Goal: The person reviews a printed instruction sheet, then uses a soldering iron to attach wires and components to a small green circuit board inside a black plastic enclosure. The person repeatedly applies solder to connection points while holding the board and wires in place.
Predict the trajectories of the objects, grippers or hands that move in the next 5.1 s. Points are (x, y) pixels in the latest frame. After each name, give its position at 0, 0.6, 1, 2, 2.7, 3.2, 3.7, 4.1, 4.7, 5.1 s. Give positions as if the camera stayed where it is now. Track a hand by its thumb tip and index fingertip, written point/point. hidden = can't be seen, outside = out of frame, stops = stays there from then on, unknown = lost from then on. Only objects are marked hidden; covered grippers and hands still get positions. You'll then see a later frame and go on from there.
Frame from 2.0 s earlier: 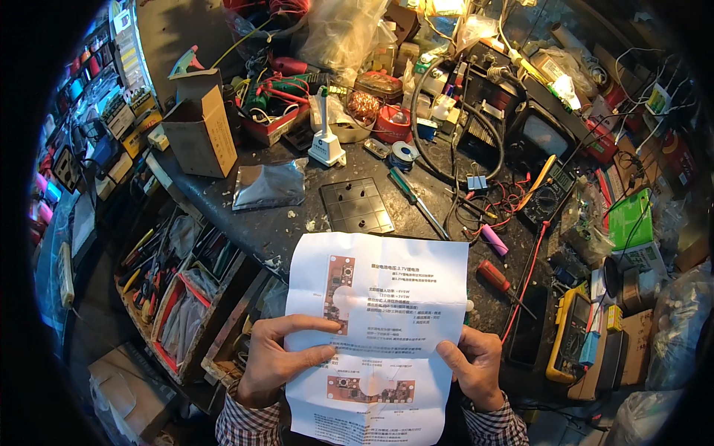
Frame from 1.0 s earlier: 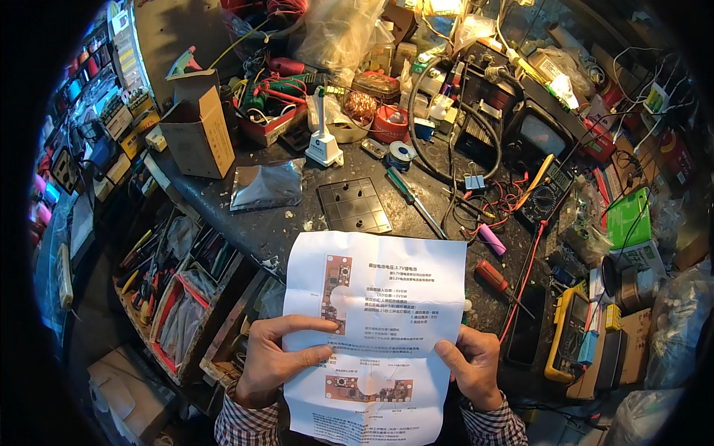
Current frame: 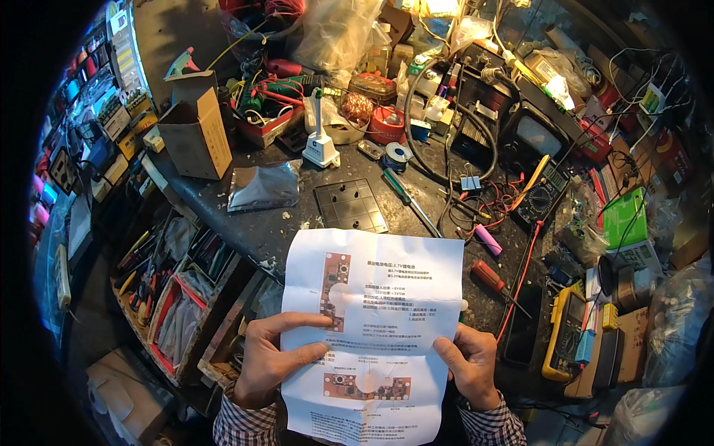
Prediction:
left hand: (324, 348)/(326, 320) (324, 347)/(325, 318) (317, 351)/(315, 311) (309, 362)/(304, 306) (310, 355)/(308, 314) (311, 354)/(311, 310) unknown
right hand: (437, 340)/(428, 339) (438, 339)/(429, 341) (437, 335)/(426, 340) (424, 335)/(418, 334) (424, 335)/(413, 330) (425, 335)/(416, 332) (428, 329)/(427, 339) stops

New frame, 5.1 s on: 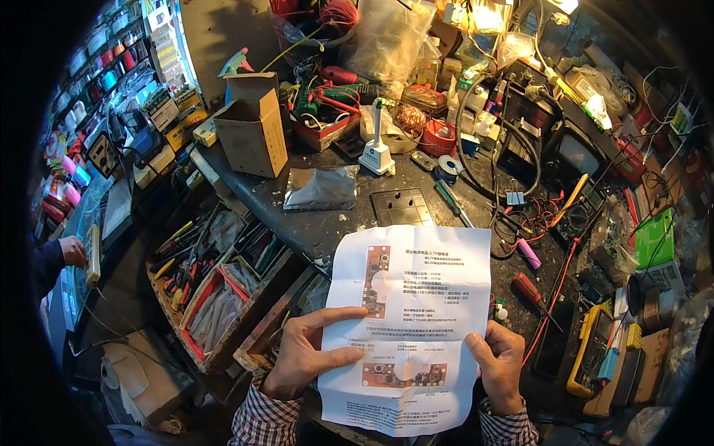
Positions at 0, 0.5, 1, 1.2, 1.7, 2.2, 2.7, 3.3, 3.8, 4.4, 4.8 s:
left hand: (361, 355)/(362, 310) (361, 356)/(362, 310) (360, 355)/(360, 309) (360, 355)/(358, 311) (358, 355)/(356, 324) stops

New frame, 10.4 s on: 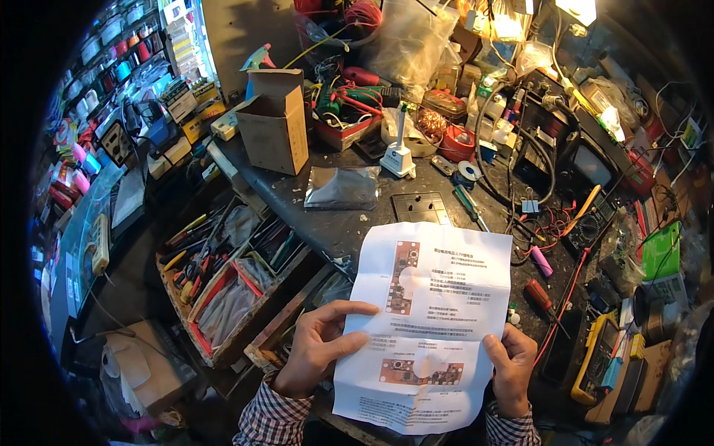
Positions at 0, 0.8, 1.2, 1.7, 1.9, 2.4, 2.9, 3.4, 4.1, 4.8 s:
left hand: (365, 338)/(371, 310) (368, 344)/(373, 309) (369, 342)/(374, 308) (366, 338)/(371, 304) (365, 336)/(370, 305) (365, 334)/(372, 303) (363, 335)/(372, 311) (365, 334)/(372, 313) (379, 352)/(384, 324) (376, 349)/(378, 318)

